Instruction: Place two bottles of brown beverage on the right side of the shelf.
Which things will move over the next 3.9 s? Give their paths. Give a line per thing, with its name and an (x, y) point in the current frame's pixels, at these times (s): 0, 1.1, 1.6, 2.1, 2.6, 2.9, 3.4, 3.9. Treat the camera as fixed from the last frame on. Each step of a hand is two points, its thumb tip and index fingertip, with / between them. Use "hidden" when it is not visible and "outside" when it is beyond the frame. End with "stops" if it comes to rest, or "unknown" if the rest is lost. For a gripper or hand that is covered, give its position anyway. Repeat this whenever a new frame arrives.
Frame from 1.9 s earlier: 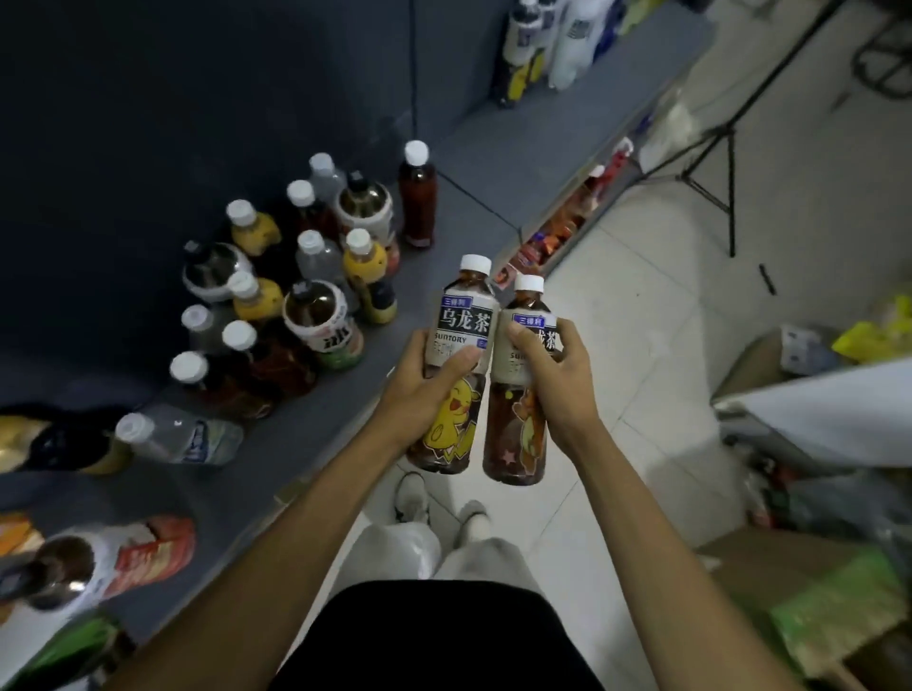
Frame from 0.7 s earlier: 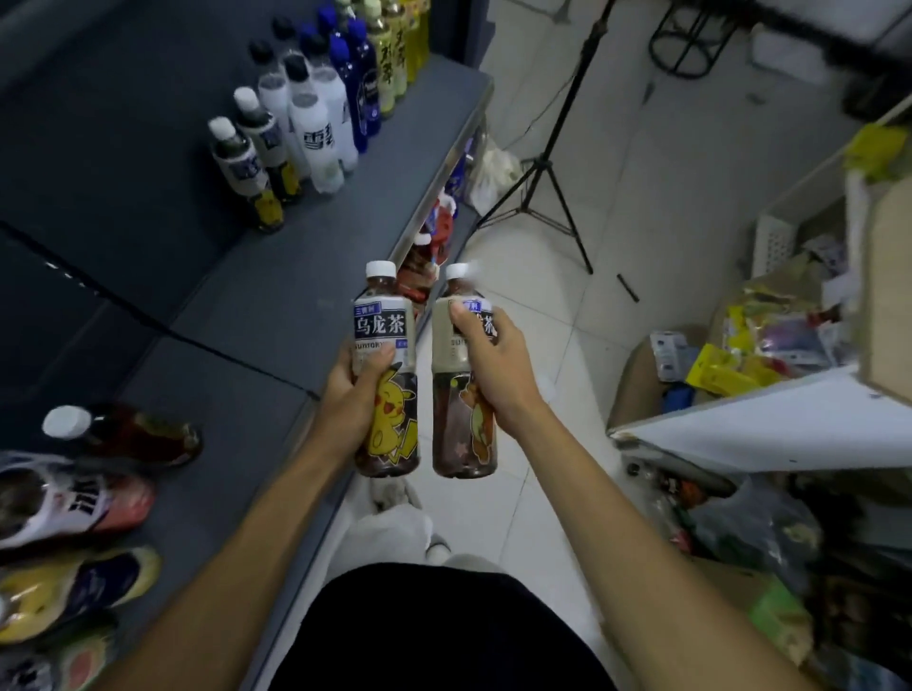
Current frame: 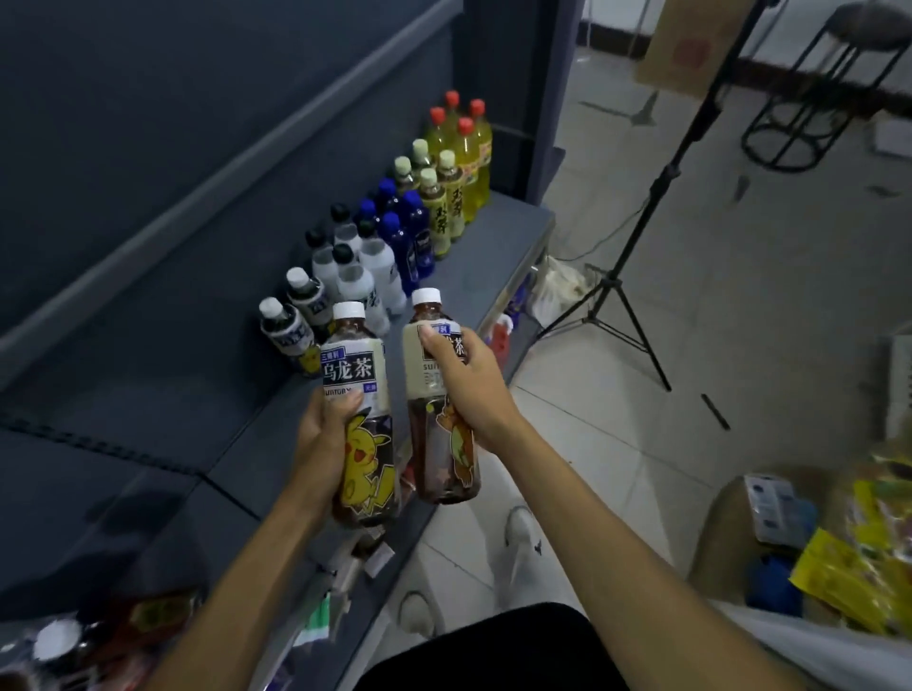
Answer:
oolong tea bottle with yellow Pikachu label: (359, 416) (286, 325) (291, 327) (294, 325) (304, 325) (303, 331) (292, 317) (296, 307)
oolong tea bottle with orange Charmander label: (439, 399) (325, 284) (309, 277) (309, 288) (318, 287) (314, 291) (307, 285) (320, 284)
left hand: (367, 393)/(369, 385) (272, 279)/(283, 299) (307, 319)/(265, 322) (323, 316)/(282, 330) (328, 329)/(293, 328) (329, 333)/(290, 333) (313, 315)/(266, 308) (204, 390)/(169, 382)
right hand: (423, 325)/(423, 334) (304, 269)/(299, 264) (313, 306)/(300, 271) (332, 314)/(312, 292) (335, 302)/(334, 288) (327, 303)/(331, 292) (308, 305)/(307, 292) (206, 371)/(192, 373)

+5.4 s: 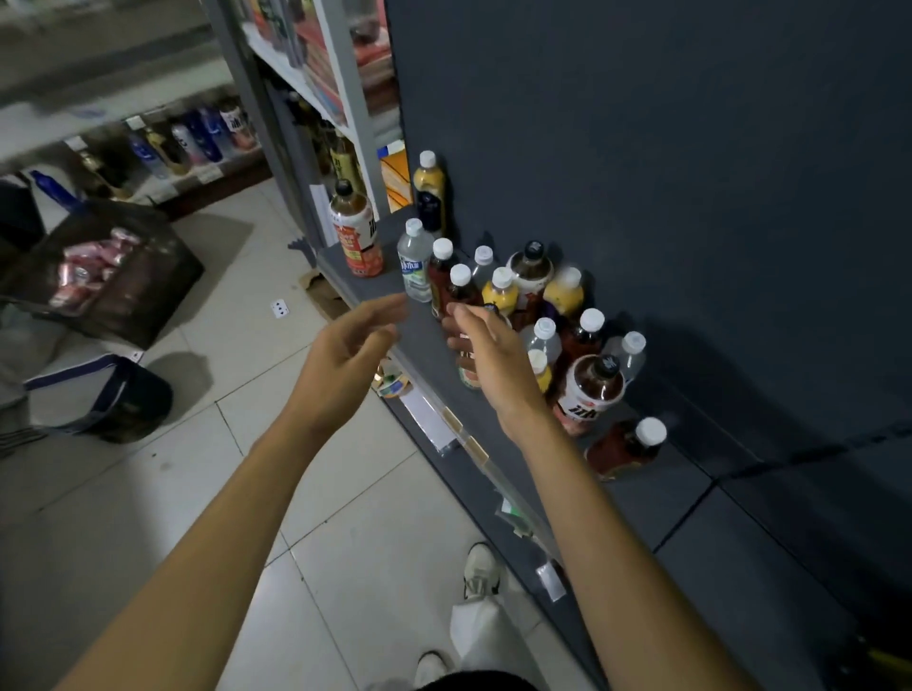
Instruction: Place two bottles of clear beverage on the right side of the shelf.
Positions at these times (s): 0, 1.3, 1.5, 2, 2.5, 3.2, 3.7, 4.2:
clear drink bottle with blue-green label: (415, 262) (415, 262) (421, 262) (435, 256) (427, 267) (436, 188) (427, 94) (453, 176)
clear drink bottle with blue-green label: (483, 266) (483, 266) (478, 270) (480, 266) (478, 261) (475, 204) (478, 116) (477, 228)
left hand: (387, 328)/(411, 296) (414, 231)/(412, 199) (409, 254)/(418, 226) (431, 245)/(439, 226) (412, 263)/(441, 234) (439, 194)/(446, 153) (435, 71)/(444, 43) (478, 137)/(492, 132)
right hand: (459, 308)/(445, 306) (479, 233)/(487, 228) (481, 243)/(490, 244) (478, 246)/(484, 245) (467, 236)/(489, 230) (468, 184)/(478, 172) (485, 61)/(510, 51) (519, 138)/(506, 165)

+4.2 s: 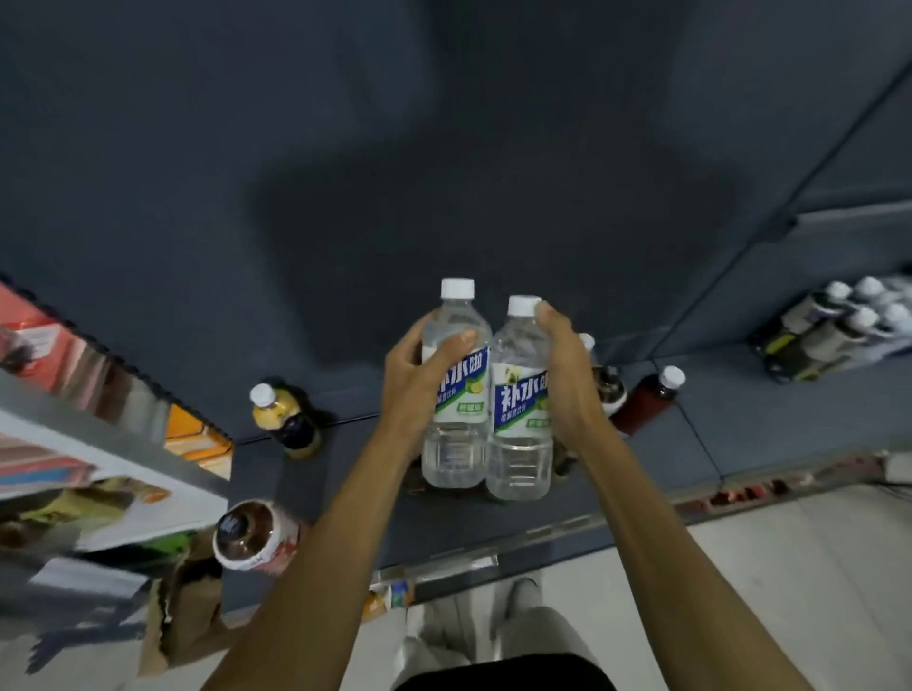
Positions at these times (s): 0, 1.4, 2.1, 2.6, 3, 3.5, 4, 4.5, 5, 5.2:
clear drink bottle with blue-green label: (456, 386) outside (870, 363) (801, 319) (757, 342) (743, 327) stops
clear drink bottle with blue-green label: (520, 399) outside outside (833, 316) (781, 332) (757, 331) (782, 316) (787, 324) stops
left hand: (471, 338)/(468, 322) outside outside (854, 300)/(835, 290) (786, 330)/(783, 316) (778, 316)/(770, 302) (780, 307)/(772, 291) (802, 351)/(801, 333) (869, 449)/(858, 420) (853, 478)/(827, 453)
right hand: (528, 308)/(504, 334) outside outside (879, 273)/(867, 275) (819, 304)/(818, 298) (801, 314)/(810, 306) (832, 290)/(819, 290) (841, 327)/(831, 330) (861, 391)/(842, 390) (837, 426)/(809, 426)

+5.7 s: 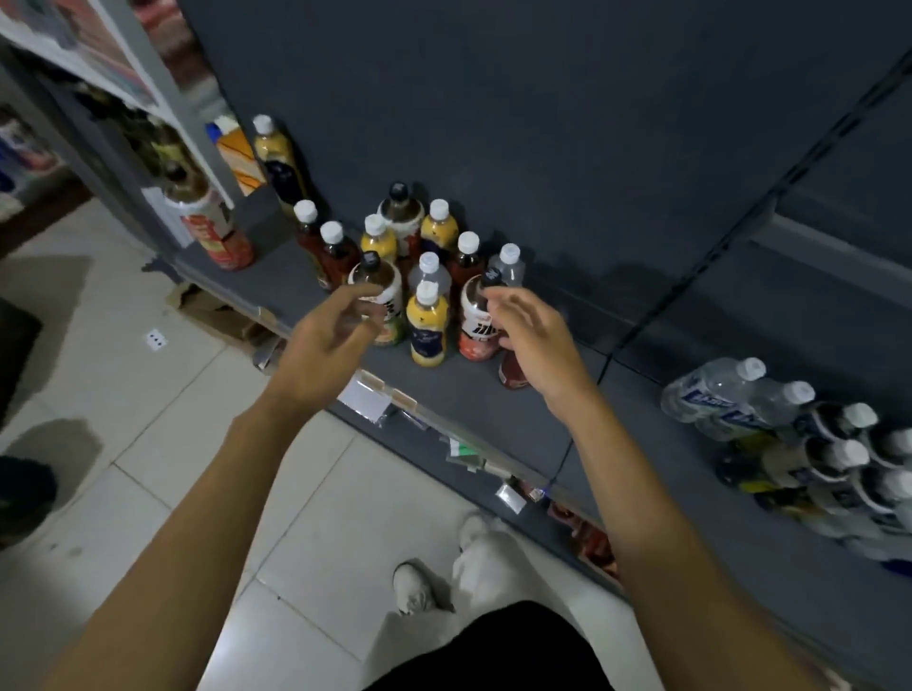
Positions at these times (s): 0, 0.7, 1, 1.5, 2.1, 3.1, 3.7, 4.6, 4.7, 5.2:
clear drink bottle with blue-orange label: (430, 275) (430, 275) (438, 280) (437, 282) (437, 265) (402, 184) (470, 367) (675, 548) (697, 546) (741, 462)
clear drink bottle with blue-green label: (507, 268) (507, 268) (506, 272) (507, 274) (511, 258) (492, 198) (562, 400) (698, 646) (727, 641) (798, 488)
left hand: (373, 320)/(388, 292) (436, 243)/(446, 226) (437, 280)/(440, 264) (438, 284)/(445, 261) (449, 259)/(452, 244) (423, 90)/(421, 114) (535, 289)/(525, 301) (819, 544)/(797, 525) (837, 542)/(818, 528) (824, 446)/(816, 432)
right hand: (491, 303)/(477, 292) (518, 254)/(524, 254) (494, 251)/(518, 253) (493, 252)/(521, 253) (509, 235)/(528, 233) (497, 131)/(521, 132) (601, 358)/(601, 366) (809, 634)/(799, 629) (835, 627)/(825, 623) (834, 453)/(860, 454)

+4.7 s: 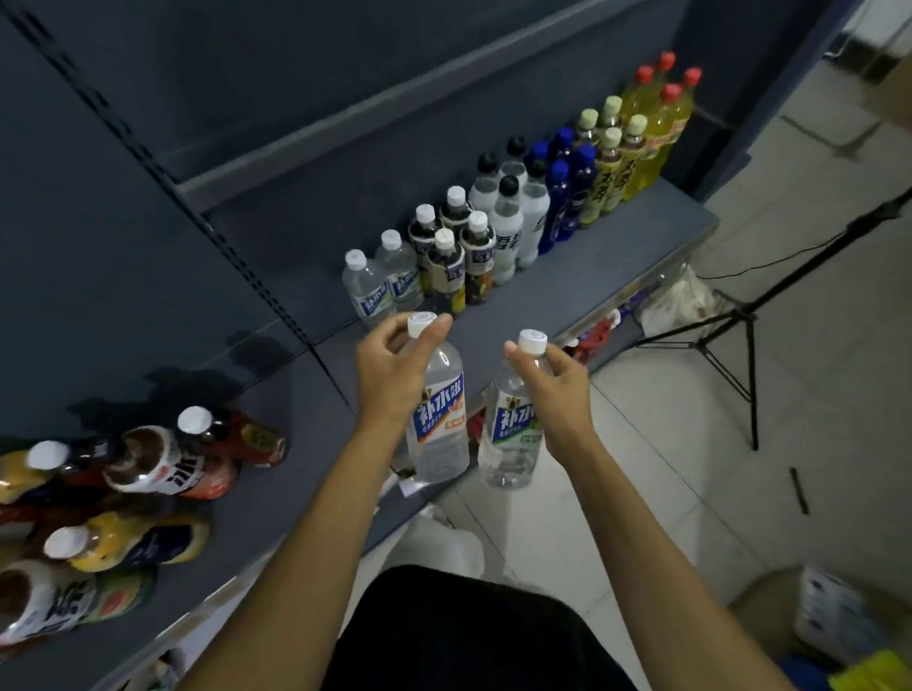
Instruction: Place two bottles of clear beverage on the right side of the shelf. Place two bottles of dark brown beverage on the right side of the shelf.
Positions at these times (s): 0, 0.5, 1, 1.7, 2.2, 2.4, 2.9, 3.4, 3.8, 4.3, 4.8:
clear drink bottle with blue-orange label: (435, 400) (409, 319) (379, 304) (391, 307) stops
clear drink bottle with blue-green label: (514, 410) (445, 279) (408, 272) (417, 288) (416, 286) (416, 287) (419, 290) stops
left hand: (446, 316)/(439, 318) (410, 263)/(399, 261) (383, 271)/(379, 272) (389, 278)/(383, 272) (389, 288)/(382, 276) (389, 289)/(379, 280) (333, 280)/(324, 255) (209, 383)/(186, 354) outside outside outside
right hand: (507, 346)/(507, 348) (420, 258)/(427, 244) (386, 263)/(402, 253) (403, 270)/(401, 253) (404, 267)/(403, 255) (404, 272)/(398, 263) (321, 248)/(319, 246) (150, 289)/(137, 296) (32, 504)/(3, 512) outside outside

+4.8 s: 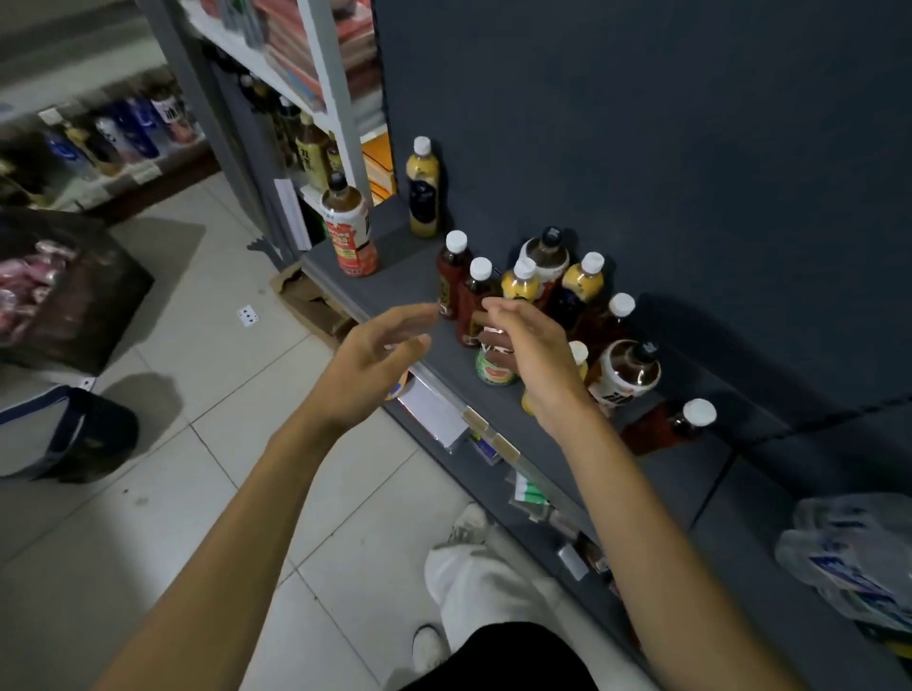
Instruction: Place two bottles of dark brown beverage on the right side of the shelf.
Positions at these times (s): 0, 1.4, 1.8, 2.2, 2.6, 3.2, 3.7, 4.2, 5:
dark brown plum drink bottle with white cap: (453, 275) (441, 254) (379, 317) (342, 445) (433, 569) outside (849, 684) outside (829, 461)
dark brown plum drink bottle with white cap: (477, 302) (457, 288) (398, 356) (341, 532) (407, 669) outside outside outside (862, 479)
left hand: (424, 335)/(443, 306) (450, 250)/(462, 237) (407, 295)/(421, 293) (419, 415)/(430, 434) (540, 588)/(525, 611) outside outside outside (855, 468)/(838, 443)
right hand: (490, 311)/(478, 300) (447, 273)/(465, 275) (409, 334)/(417, 348) (394, 531)/(411, 529) outside/(497, 670) outside outside outside (875, 491)/outside

